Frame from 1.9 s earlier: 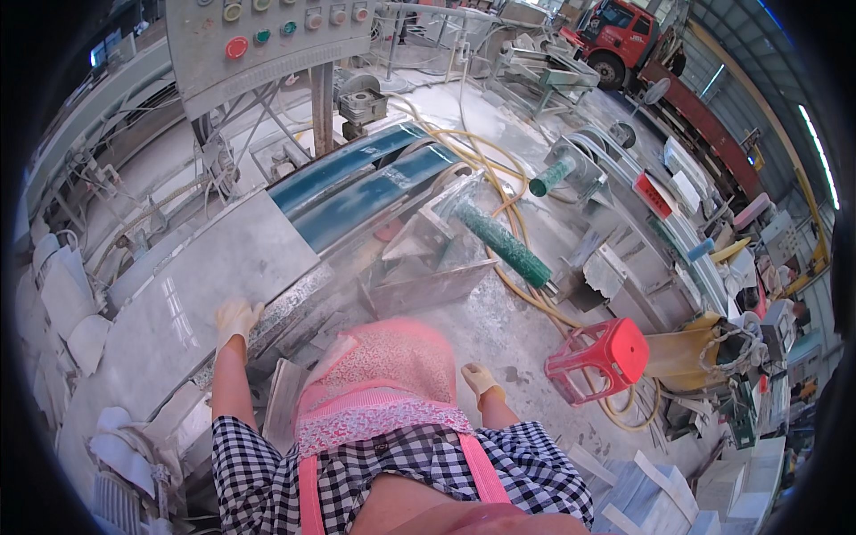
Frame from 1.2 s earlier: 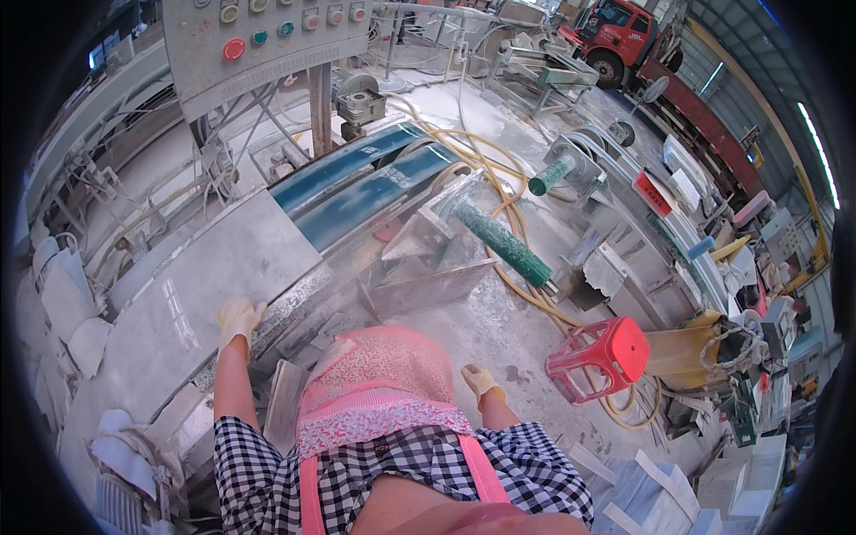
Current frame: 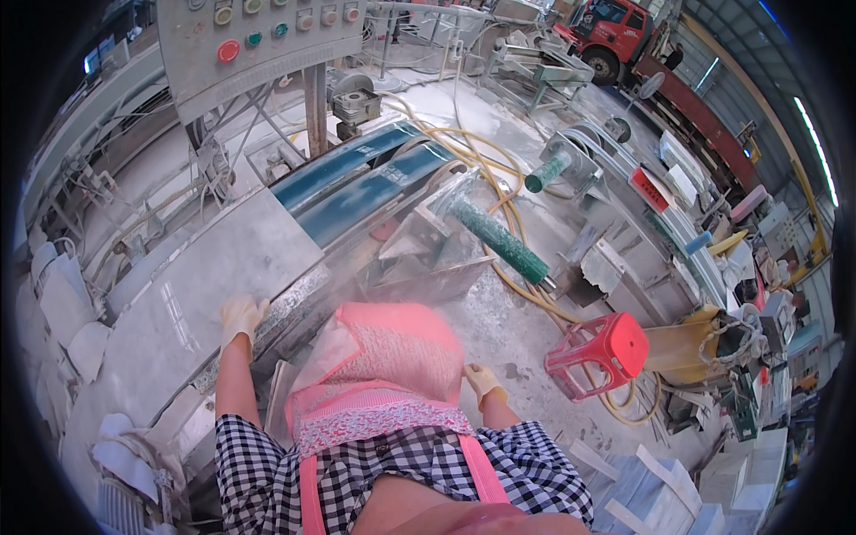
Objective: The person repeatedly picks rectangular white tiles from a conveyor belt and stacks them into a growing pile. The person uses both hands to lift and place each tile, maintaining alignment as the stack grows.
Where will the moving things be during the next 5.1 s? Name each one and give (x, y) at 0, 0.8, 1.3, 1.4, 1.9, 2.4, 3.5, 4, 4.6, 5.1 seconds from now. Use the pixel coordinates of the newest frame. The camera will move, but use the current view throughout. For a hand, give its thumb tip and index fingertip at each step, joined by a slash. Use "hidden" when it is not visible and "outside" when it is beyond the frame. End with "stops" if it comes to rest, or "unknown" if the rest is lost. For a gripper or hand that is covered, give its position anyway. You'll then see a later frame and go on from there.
left hand: (264, 302)/(249, 309) (268, 299)/(254, 306) (271, 298)/(255, 305) (271, 298)/(255, 305) (273, 297)/(257, 304) (276, 296)/(258, 302) (280, 293)/(262, 299) (281, 292)/(264, 298) stops

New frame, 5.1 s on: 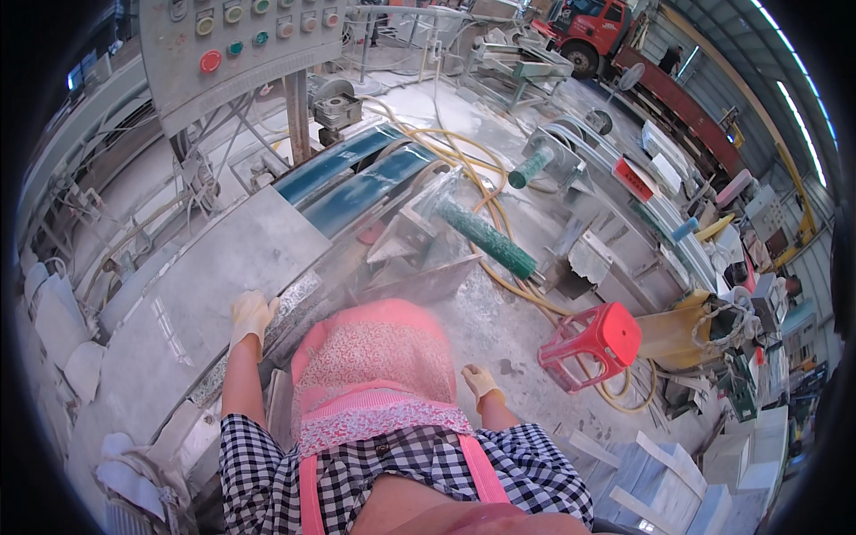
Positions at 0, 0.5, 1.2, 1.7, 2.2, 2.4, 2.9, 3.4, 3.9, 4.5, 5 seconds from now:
left hand: (276, 300)/(259, 305) (277, 298)/(260, 301) (279, 298)/(262, 298) (280, 296)/(264, 297) (282, 294)/(266, 294) (284, 291)/(269, 294) (283, 279)/(268, 290) (291, 292)/(277, 298) (242, 325)/(224, 314) (226, 331)/(210, 325) (249, 315)/(233, 321)
right hand: (462, 368)/(460, 368) (461, 369)/(461, 367) (460, 369)/(460, 368) (461, 371)/(462, 369) (462, 372)/(462, 371) (464, 373)/(464, 372) (467, 388)/(469, 386) (488, 389)/(488, 389) (486, 400)/(486, 399) (491, 436)/(490, 437) (493, 370)/(493, 372)

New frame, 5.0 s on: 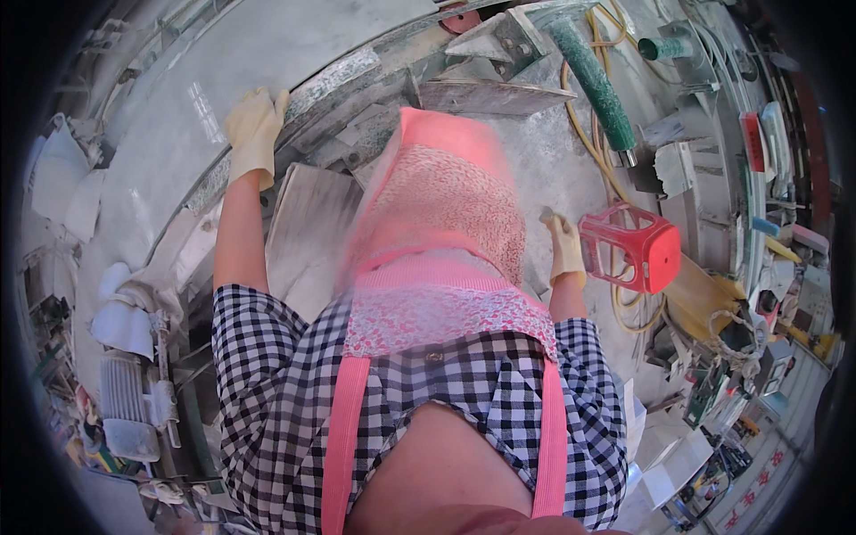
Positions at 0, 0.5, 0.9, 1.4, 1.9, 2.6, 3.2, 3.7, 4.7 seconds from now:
white marble tile: hidden hidden hidden hidden hidden (338, 1) (303, 18) hidden hidden
white marble tile: hidden hidden hidden hidden hidden hidden hidden (298, 10) outside
left hand: (287, 89)/(265, 97) (304, 79)/(280, 89) (304, 96)/(282, 116) (306, 101)/(286, 120) (302, 83)/(286, 101) outside outside outside (279, 1)/(285, 1)
right hand: (556, 214)/(553, 214) (516, 10)/(509, 14) outside outside outside outside outside outside outside

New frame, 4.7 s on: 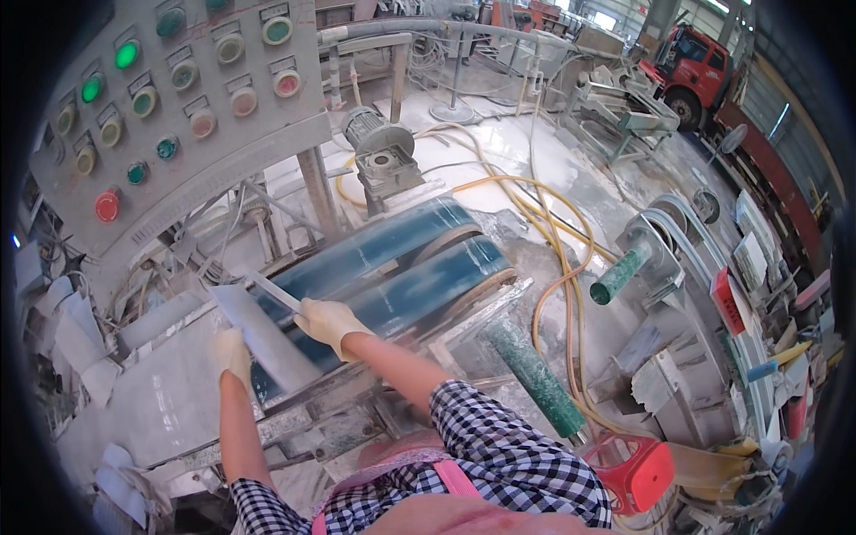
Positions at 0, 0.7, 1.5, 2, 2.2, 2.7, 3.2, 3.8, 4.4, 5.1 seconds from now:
bunch of white marble tiles: (290, 301) (287, 305) (294, 299) (292, 299) (297, 298) (296, 302) (299, 293) (295, 295) (305, 295) (316, 281)
white marble tile: hidden (237, 364) (272, 332) hidden hidden hidden hidden hidden hidden hidden
white marble tile: hidden hidden hidden (212, 375) (214, 373) (211, 376) (281, 330) hidden hidden hidden
white marble tile: hidden hidden hidden hidden hidden hidden (188, 386) (188, 386) (193, 379) (253, 336)
left hand: (237, 325)/(244, 321) (243, 360)/(212, 348) (244, 329)/(247, 322) (239, 342)/(220, 332) (231, 369)/(202, 355) (217, 365)/(201, 356) (256, 323)/(259, 322) (208, 362)/(198, 356) (207, 379)/(188, 374) (228, 328)/(230, 325)
right hand: (299, 318)/(309, 313) (305, 323)/(312, 311) (305, 319)/(318, 308) (309, 321)/(320, 303) (315, 322)/(323, 301) (315, 324)/(323, 300) (314, 316)/(329, 299) (316, 318)/(328, 293) (326, 317)/(340, 285) (328, 299)/(346, 283)

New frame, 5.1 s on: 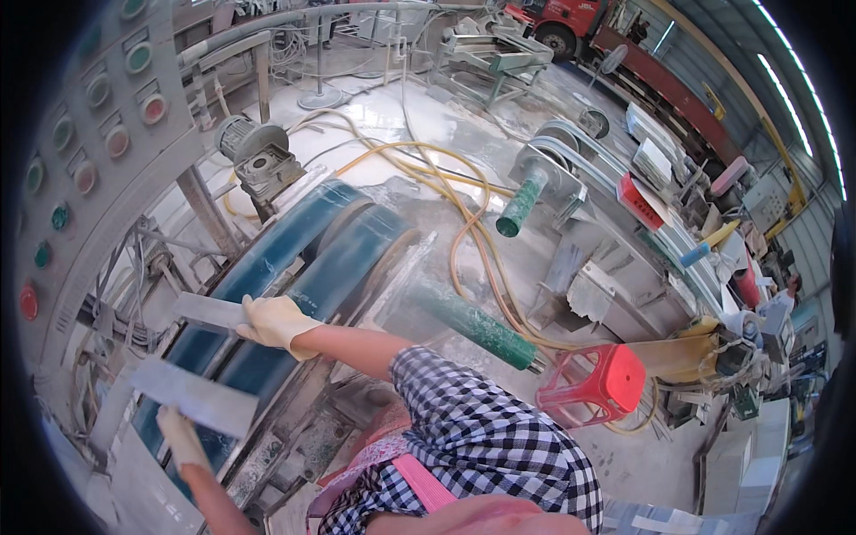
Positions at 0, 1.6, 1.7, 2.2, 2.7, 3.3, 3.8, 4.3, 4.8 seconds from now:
bunch of white marble tiles: (225, 317) (251, 367) (253, 371) (256, 354) (257, 356) (253, 377) (353, 366) (526, 488) (641, 488)
left hand: (170, 398)/(171, 393) (246, 406)/(218, 386) (241, 406)/(210, 378) (210, 416)/(197, 394) (234, 406)/(207, 388) (221, 435)/(184, 427) (365, 415)/(347, 415) (570, 492)/(552, 496) (667, 460)/(658, 465)
right hand: (241, 331)/(252, 307) (287, 363)/(256, 345) (289, 362)/(255, 339) (298, 343)/(292, 283) (308, 339)/(291, 287) (305, 357)/(295, 324) (353, 342)/(343, 347) (485, 475)/(470, 472) (619, 523)/outside

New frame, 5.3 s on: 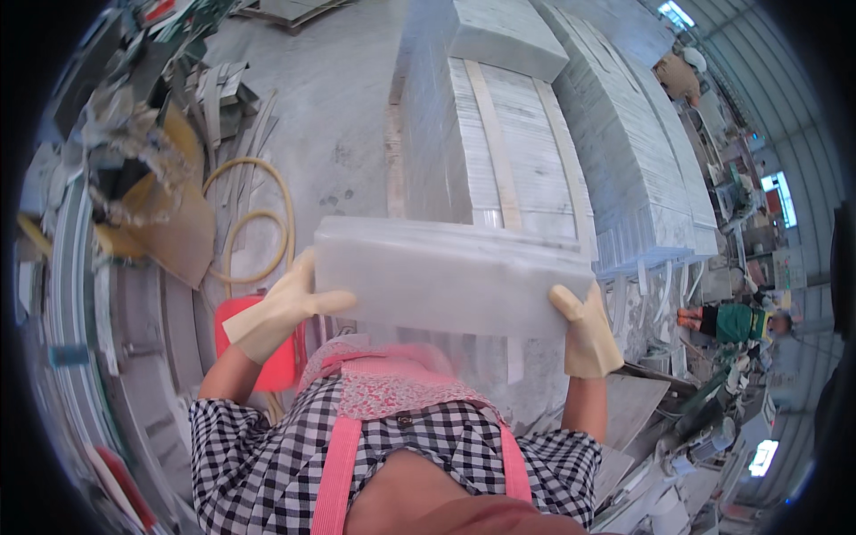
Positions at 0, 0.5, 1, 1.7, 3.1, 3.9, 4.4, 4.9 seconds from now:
bunch of white marble tiles: (452, 278) (485, 47) (516, 22) (496, 23) (513, 41) (519, 34) (519, 34) hidden
left hand: (355, 294)/(352, 239) (405, 83)/(403, 74) (456, 51)/(450, 34) (438, 56)/(407, 42) (472, 66)/(437, 49) (465, 73)/(446, 48) (414, 114)/(412, 115) (453, 224)/(449, 230)
right hand: (555, 284)/(558, 250) (548, 96)/(550, 96) (553, 63)/(556, 54) (550, 36)/(540, 46) (580, 73)/(564, 80) (565, 71)/(568, 81) (508, 254)/(492, 251) (360, 370)/(353, 362)

